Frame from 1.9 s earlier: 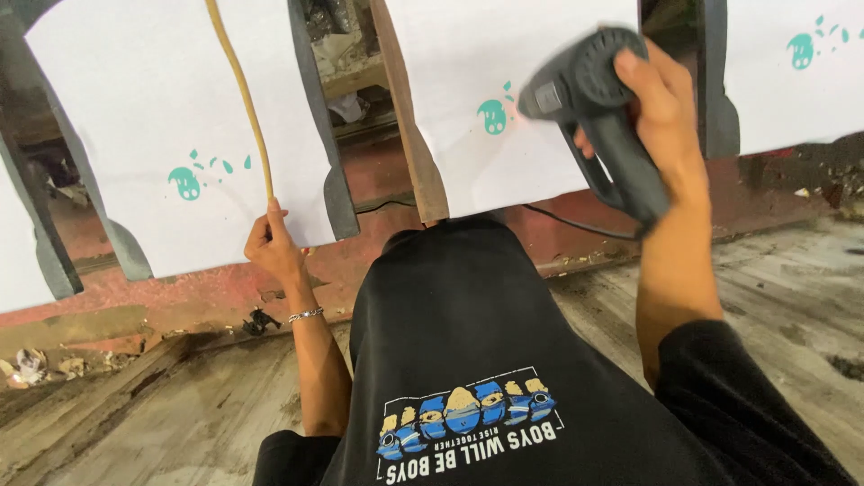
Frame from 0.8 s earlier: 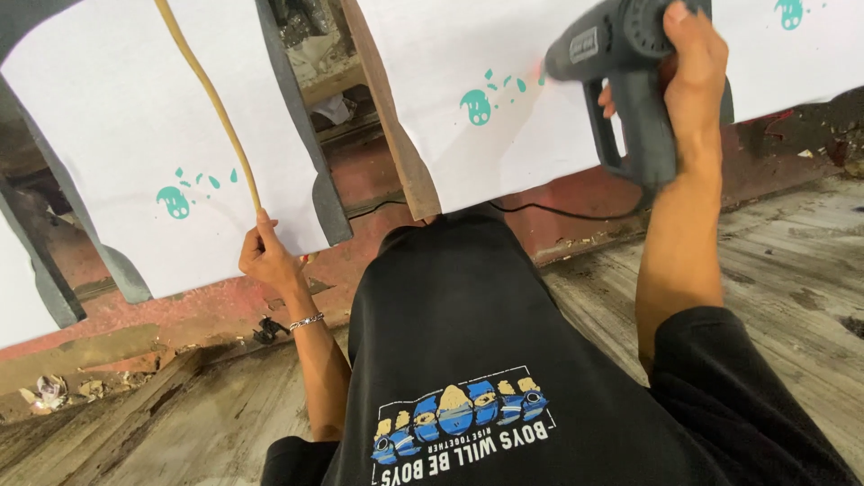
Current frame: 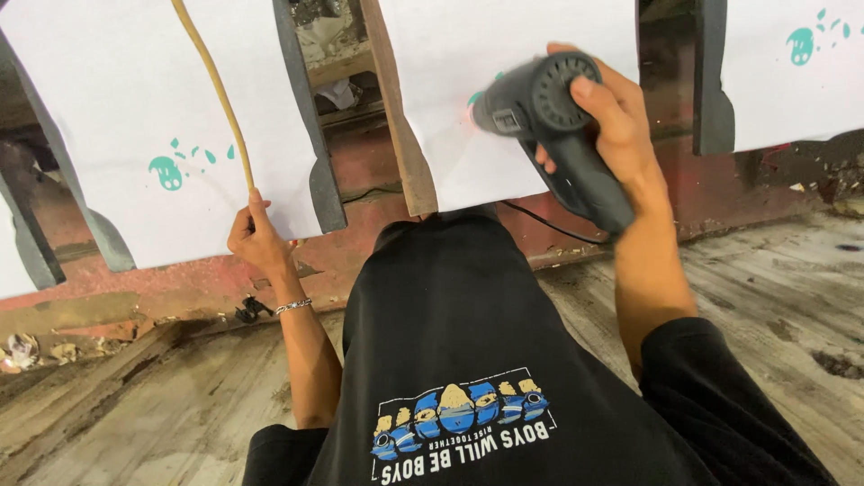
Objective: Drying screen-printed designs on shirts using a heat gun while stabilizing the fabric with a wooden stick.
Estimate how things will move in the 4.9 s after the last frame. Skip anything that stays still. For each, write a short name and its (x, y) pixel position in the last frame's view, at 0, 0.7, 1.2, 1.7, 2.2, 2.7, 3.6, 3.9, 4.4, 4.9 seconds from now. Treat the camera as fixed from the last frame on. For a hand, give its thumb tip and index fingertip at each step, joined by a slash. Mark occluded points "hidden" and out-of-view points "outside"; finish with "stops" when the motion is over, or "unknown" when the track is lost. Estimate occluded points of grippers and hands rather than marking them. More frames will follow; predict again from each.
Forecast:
dark grey heat gun: (551, 121) (524, 120) (208, 205) (48, 206) (23, 224) (1, 213) (44, 228) (59, 210) (22, 172) (97, 206)
thin yellowish wooden stick: (224, 97) (237, 124) (84, 161) outside outside outside outside outside outside outside
left hand: (250, 196)/(272, 207) (254, 196)/(267, 206) (105, 257)/(121, 258) outside outside outside outside outside outside outside
right hand: (573, 83)/(547, 56) (537, 72)/(512, 76) (184, 171)/(202, 143) (9, 181)/(68, 183) outside/(40, 187) outside/(9, 165) outside/(53, 172) (11, 178)/(68, 171) outside/(47, 154) (59, 168)/(112, 177)

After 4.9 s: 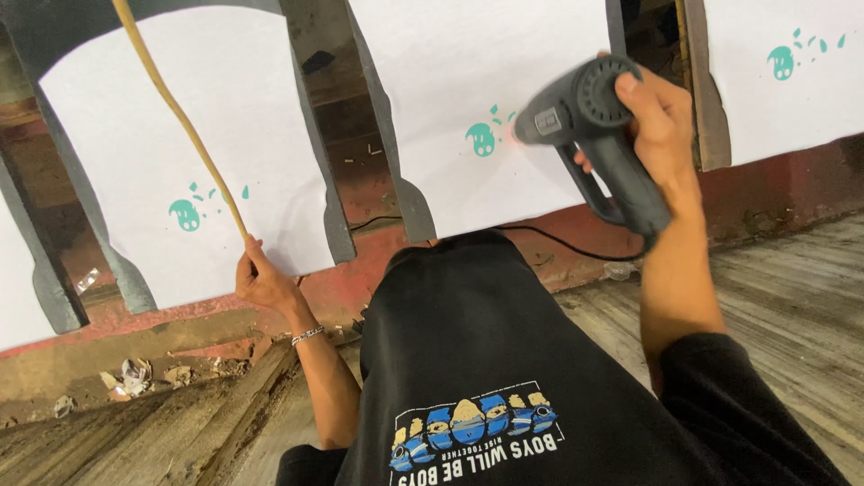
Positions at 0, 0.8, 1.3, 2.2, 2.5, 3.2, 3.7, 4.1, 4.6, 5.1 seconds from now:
dark grey heat gun: (594, 121) (639, 110) (593, 150) (546, 147) (545, 113) (96, 234) (66, 264) (69, 250) (79, 259) (50, 257)
thin yellowish wooden stick: (184, 121) (173, 115) (184, 129) (203, 146) (215, 170) (19, 194) outside outside outside outside
left hand: (247, 239)/(261, 239) (246, 240)/(261, 241) (247, 238)/(263, 238) (252, 234)/(264, 239) (248, 250)/(260, 252) (22, 312)/(27, 320) outside/(6, 304) (9, 296)/(20, 301) outside/(13, 303) (7, 294)/(20, 298)
right hand: (621, 70)/(604, 94) (681, 65)/(660, 102) (612, 114)/(585, 99) (550, 100)/(523, 83) (585, 71)/(575, 73) (69, 209)/(80, 180) (35, 225)/(45, 202) (41, 219)/(58, 194) (45, 223)/(58, 192) (20, 227)/(39, 191)

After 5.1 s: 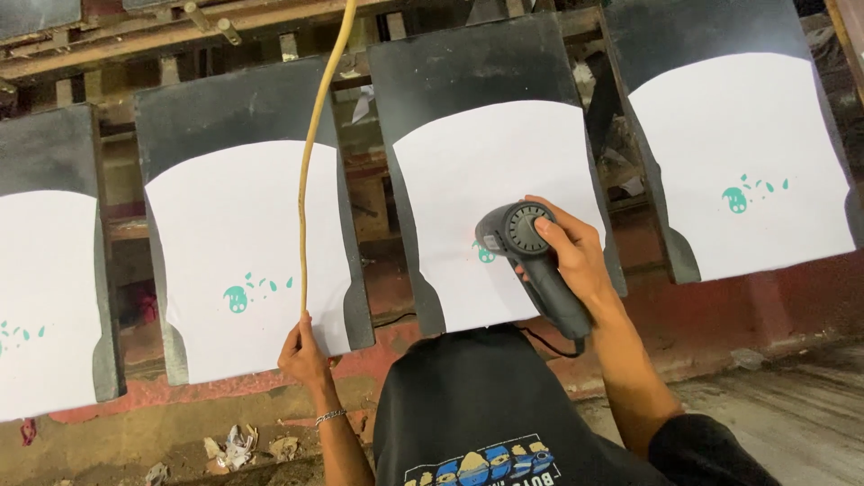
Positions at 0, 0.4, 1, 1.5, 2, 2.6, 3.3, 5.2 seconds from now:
dark grey heat gun: (527, 250) (535, 240) (508, 242) (556, 254) (559, 251) (574, 245) (569, 241) (622, 225)
thin yellowish wooden stick: (308, 153) (299, 195) (299, 187) (322, 166) (339, 139) (320, 192) (306, 217) (330, 149)
right hand: (536, 222)/(523, 202) (545, 216)/(529, 206) (527, 224)/(511, 213) (561, 225)/(547, 213) (573, 218)/(555, 208) (585, 214)/(572, 204) (581, 208)/(567, 205) (653, 202)/(637, 207)

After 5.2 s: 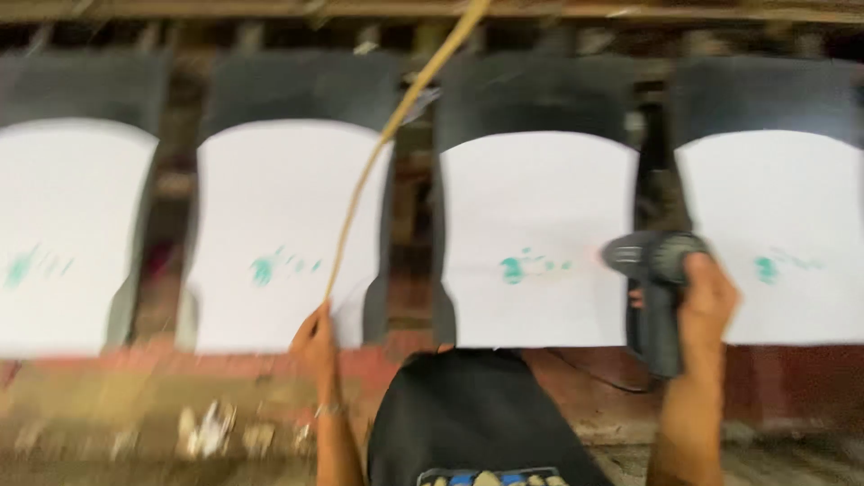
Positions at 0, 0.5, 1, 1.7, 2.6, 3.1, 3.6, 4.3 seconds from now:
dark grey heat gun: (656, 274) (654, 292) (634, 296) (606, 302) (548, 275) (638, 277) (580, 253) (296, 272)
thin yellowish wooden stick: (379, 146) (400, 124) (427, 96) (357, 201) (343, 226) (341, 223) (342, 234) (123, 206)

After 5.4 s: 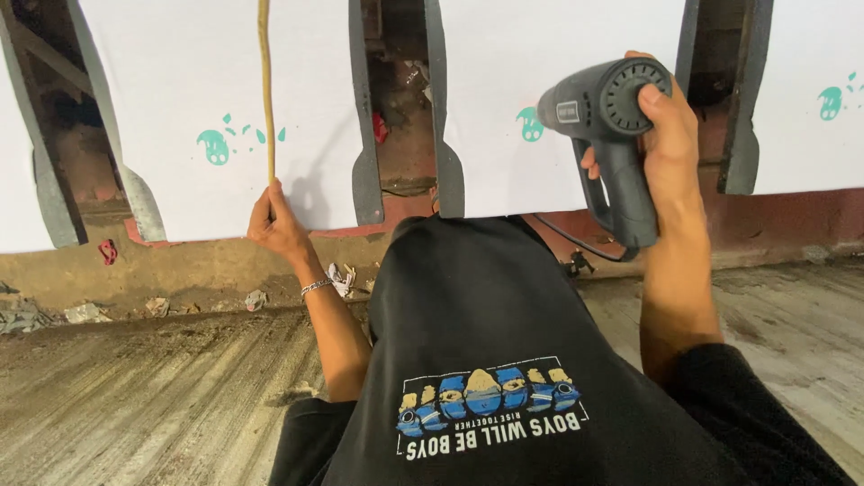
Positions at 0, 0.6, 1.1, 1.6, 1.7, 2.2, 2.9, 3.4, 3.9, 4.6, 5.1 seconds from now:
dark grey heat gun: (610, 121) (616, 111) (594, 156) (612, 124) (626, 139) (620, 113) (637, 103) (675, 122) (689, 134) (698, 116) (576, 171)
thin yellowish wooden stick: (267, 92) (259, 91) (257, 91) (268, 18) (266, 11) (268, 5) (251, 49) (242, 31) outside outside (272, 22)
left hand: (272, 182)/(290, 202) (269, 180)/(289, 200) (267, 181)/(277, 181) (271, 178)/(272, 178) (270, 178)/(274, 177) (270, 178)/(271, 176) (268, 181)/(280, 183) (264, 180)/(269, 176) (269, 182)/(276, 181) (268, 181)/(269, 178) (277, 176)/(274, 183)
right hand: (639, 93)/(616, 69) (648, 88)/(620, 68) (619, 117)/(591, 94) (644, 96)/(625, 67) (655, 103)/(632, 78) (657, 85)/(631, 62) (678, 75)/(647, 54) (721, 82)/(682, 81) (744, 91)/(703, 92) (741, 90)/(702, 101) (614, 142)/(583, 114)

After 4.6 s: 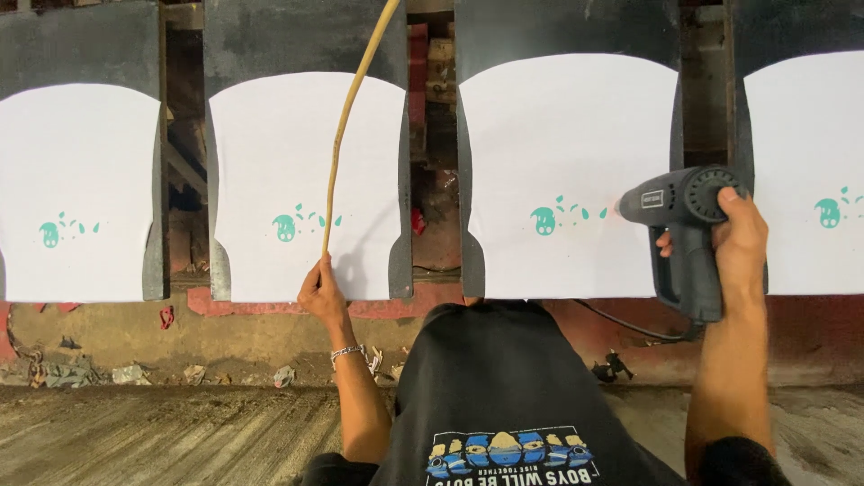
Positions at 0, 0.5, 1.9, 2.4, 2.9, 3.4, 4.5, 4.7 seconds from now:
dark grey heat gun: (686, 216) (583, 258) (218, 242) (195, 225) (194, 221) (191, 248) (236, 222) (240, 235)
thin yellowish wooden stick: (342, 124) (347, 143) (140, 197) (157, 190) (151, 194) stops
left hand: (324, 258)/(325, 255) (332, 254)/(329, 259) (99, 265)/(107, 271) (102, 264)/(109, 276) (101, 264)/(110, 277) stops
right hand: (715, 196)/(688, 204) (611, 233)/(586, 212) (206, 213)/(231, 205) (186, 199)/(207, 206) (186, 199)/(209, 209) (175, 216)/(205, 205) (229, 197)/(254, 209) (231, 203)/(255, 217)

